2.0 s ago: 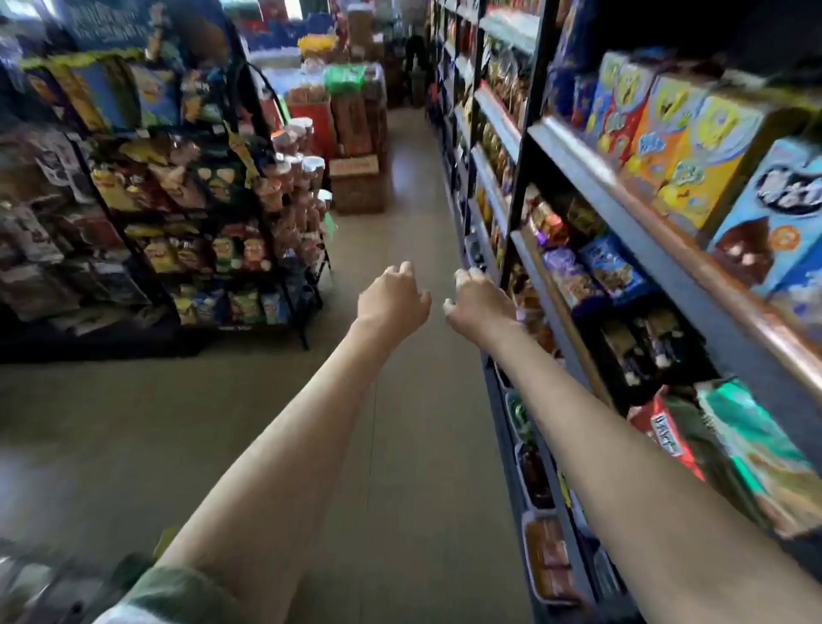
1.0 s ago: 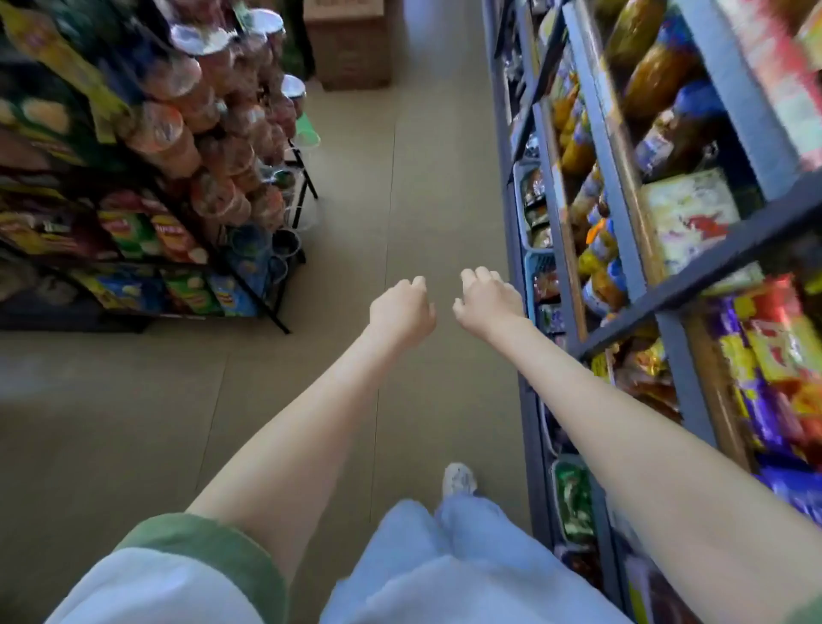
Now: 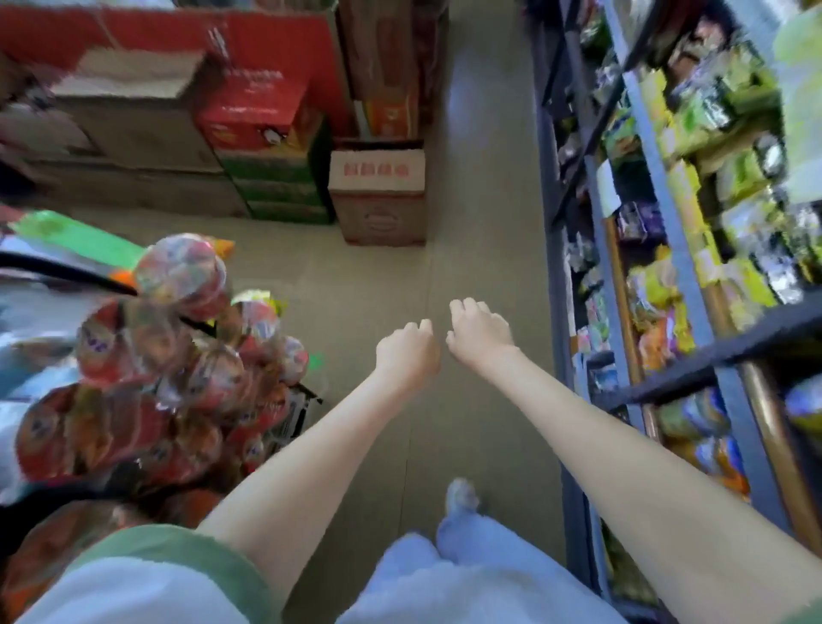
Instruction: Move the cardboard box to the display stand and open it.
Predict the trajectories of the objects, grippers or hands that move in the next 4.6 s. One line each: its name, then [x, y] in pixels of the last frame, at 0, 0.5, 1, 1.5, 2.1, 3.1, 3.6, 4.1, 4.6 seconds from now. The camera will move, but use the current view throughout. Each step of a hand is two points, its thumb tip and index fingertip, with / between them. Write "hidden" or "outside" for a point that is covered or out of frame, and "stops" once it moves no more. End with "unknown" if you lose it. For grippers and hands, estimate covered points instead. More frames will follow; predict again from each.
brown cardboard box with red lettering: [379, 194] [379, 194] [379, 194] [379, 194] [388, 196] [385, 196] [390, 194] [383, 194] [380, 160]
left hand: [430, 339]/[421, 335] [372, 143]/[368, 143] [363, 93]/[355, 82] [380, 138]/[379, 135] [373, 165]/[371, 159] [361, 160]/[350, 150] [358, 159]/[349, 148] [358, 158]/[341, 145] [345, 110]/[328, 99]
right hand: [454, 328]/[458, 311] [383, 151]/[383, 150] [376, 94]/[375, 72] [384, 143]/[396, 121] [393, 158]/[410, 147] [392, 159]/[414, 149] [395, 161]/[414, 149] [402, 160]/[418, 149] [397, 119]/[416, 106]

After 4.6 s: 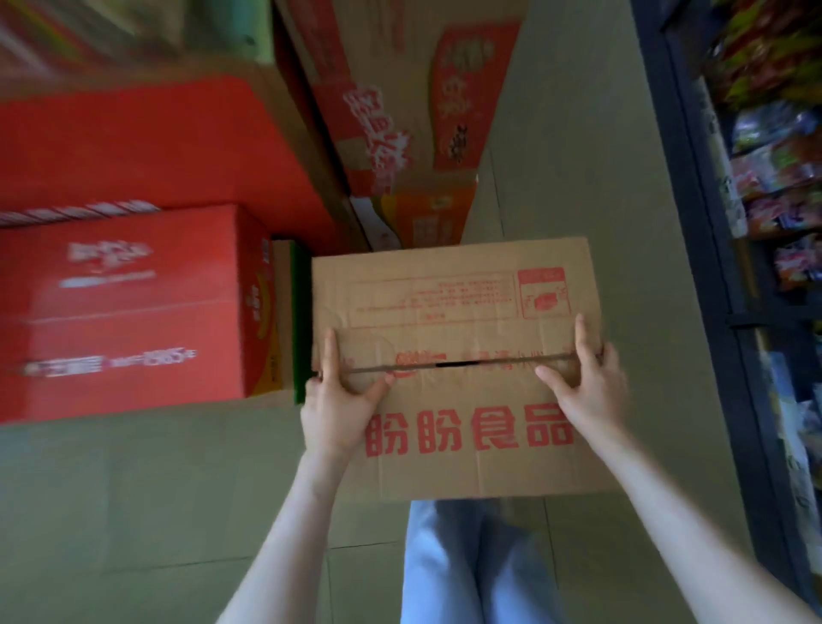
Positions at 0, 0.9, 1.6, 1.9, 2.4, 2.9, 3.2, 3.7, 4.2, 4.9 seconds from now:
brown cardboard box with red lettering: [460, 367] outside outside outside outside hidden hidden outside outside outside
right hand: [538, 361]/[583, 310] outside/[510, 386] outside outside outside unknown

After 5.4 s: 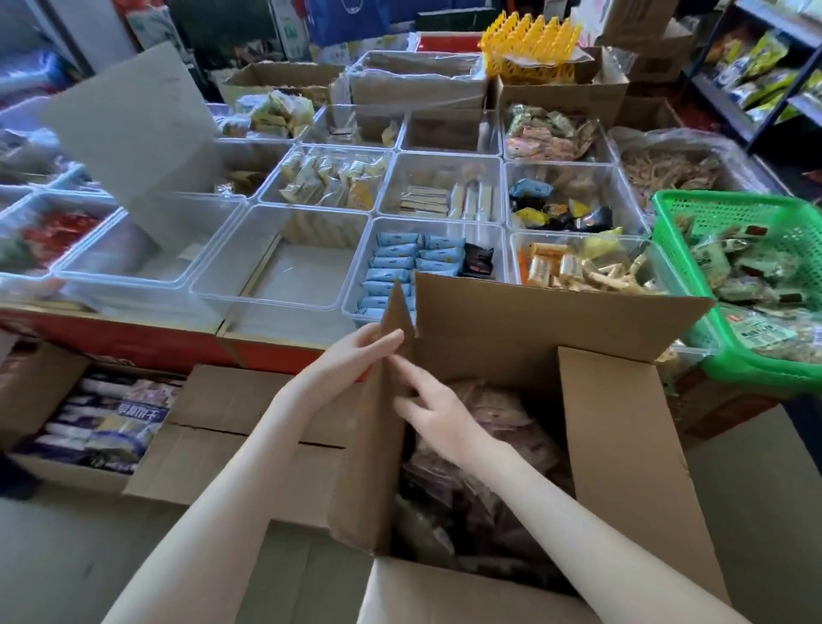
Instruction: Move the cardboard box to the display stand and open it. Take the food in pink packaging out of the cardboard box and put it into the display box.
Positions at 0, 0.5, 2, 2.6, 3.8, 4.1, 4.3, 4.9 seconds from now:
brown cardboard box with red lettering: [514, 463] [530, 471] [470, 468] [550, 463] stops
pink snack packet: hidden hidden hidden [523, 453] [481, 487] [351, 490] [197, 435] [58, 341]
left hand: [407, 334]/[409, 335] [325, 446]/[340, 401] [635, 519]/[621, 454] [451, 466]/[457, 417] [417, 407]/[433, 420] [283, 425]/[309, 450] [112, 399]/[146, 422] outside/[0, 342]
right hand: [396, 400]/[385, 353] [368, 444]/[359, 412] [709, 502]/[726, 445] [497, 453]/[493, 466] [563, 463]/[560, 489] [442, 441]/[437, 461] [289, 416]/[271, 429] [130, 323]/[133, 335]

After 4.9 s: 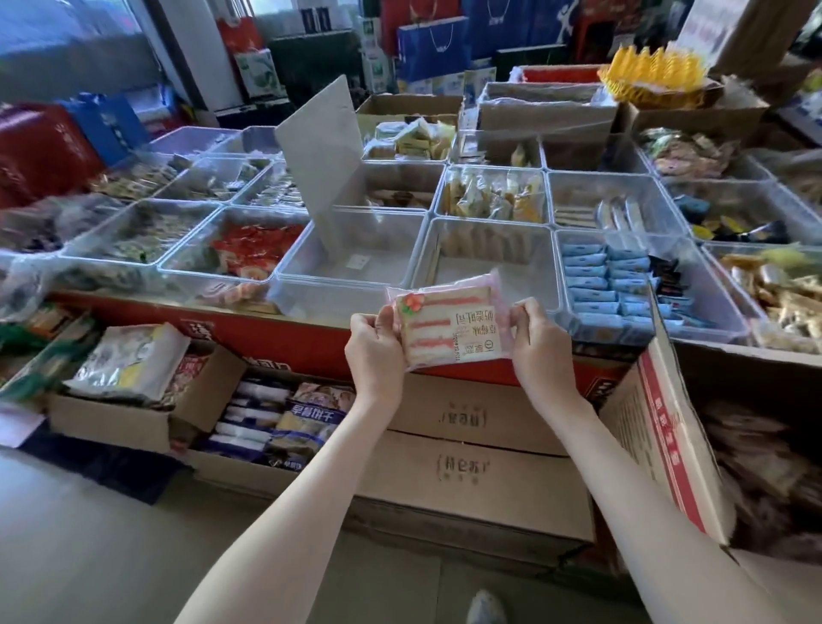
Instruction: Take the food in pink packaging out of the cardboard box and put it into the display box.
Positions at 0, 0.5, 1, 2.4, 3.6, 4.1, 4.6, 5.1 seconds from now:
pink snack packet: [450, 323] [469, 282] [463, 270] [463, 257] stops
pink snack packet: hidden hidden hidden hidden hidden [765, 412] [765, 412] outside
left hand: [380, 303]/[384, 325] [456, 237]/[474, 210] [441, 220]/[449, 220] [468, 246]/[449, 235] outside [776, 460]/[751, 412] [801, 491]/[766, 440] outside
right hand: [518, 308]/[510, 320] [473, 249]/[473, 240] [502, 217]/[495, 220] [481, 258]/[501, 240] outside [798, 428]/[779, 435] [798, 448]/[785, 431] outside

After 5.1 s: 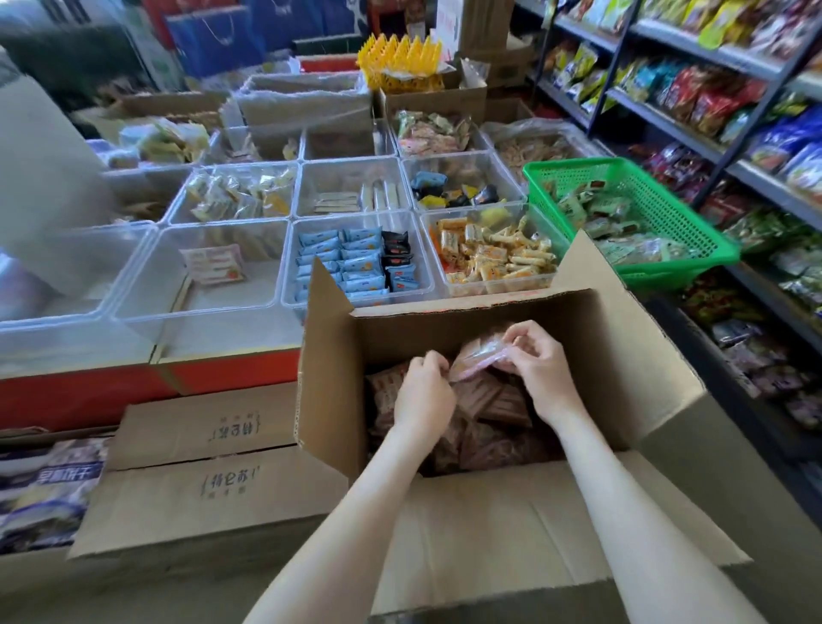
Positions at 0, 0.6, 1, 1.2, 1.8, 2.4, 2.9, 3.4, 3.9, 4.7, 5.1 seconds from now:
pink snack packet: [480, 355] [294, 326] [182, 301] [165, 284] [182, 266] [203, 254] [235, 275] [223, 276] [209, 267] stops
left hand: [434, 377]/[444, 362] [233, 279]/[260, 306] [91, 260]/[128, 280] [80, 252]/[114, 268] [109, 239]/[96, 206] [160, 240]/[160, 244] [185, 267]/[196, 263] [196, 276]/[184, 265] [187, 264]/[179, 255] [430, 383]/[427, 349] [471, 404]/[471, 368]
right hand: [507, 354]/[503, 347] [311, 266]/[309, 251] [195, 259]/[193, 274] [181, 248]/[182, 271] [180, 235]/[179, 245] [239, 238]/[226, 258] [248, 240]/[235, 264] [241, 248]/[227, 259] [205, 259]/[236, 250] [448, 368]/[460, 349] [499, 397]/[504, 380]

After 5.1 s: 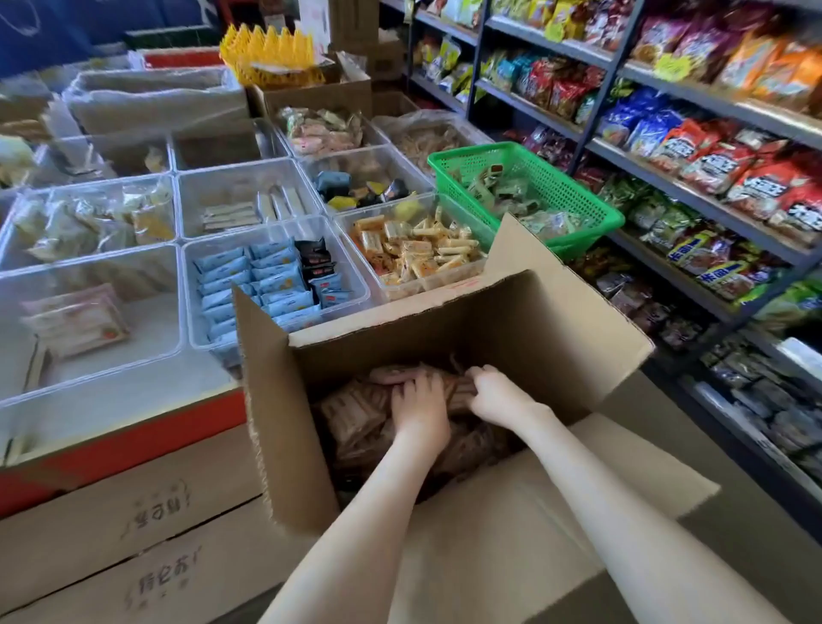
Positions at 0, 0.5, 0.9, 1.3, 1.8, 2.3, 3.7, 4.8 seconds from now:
pink snack packet: [460, 395] [431, 395] [437, 395] [442, 386] [452, 369] [180, 443] [20, 327] outside
right hand: [468, 394]/[466, 375] [447, 379]/[451, 384] [447, 368]/[450, 354] [468, 370]/[465, 378] [479, 330]/[460, 336] [288, 339]/[294, 358] [87, 337]/[87, 321] [385, 335]/[389, 310]

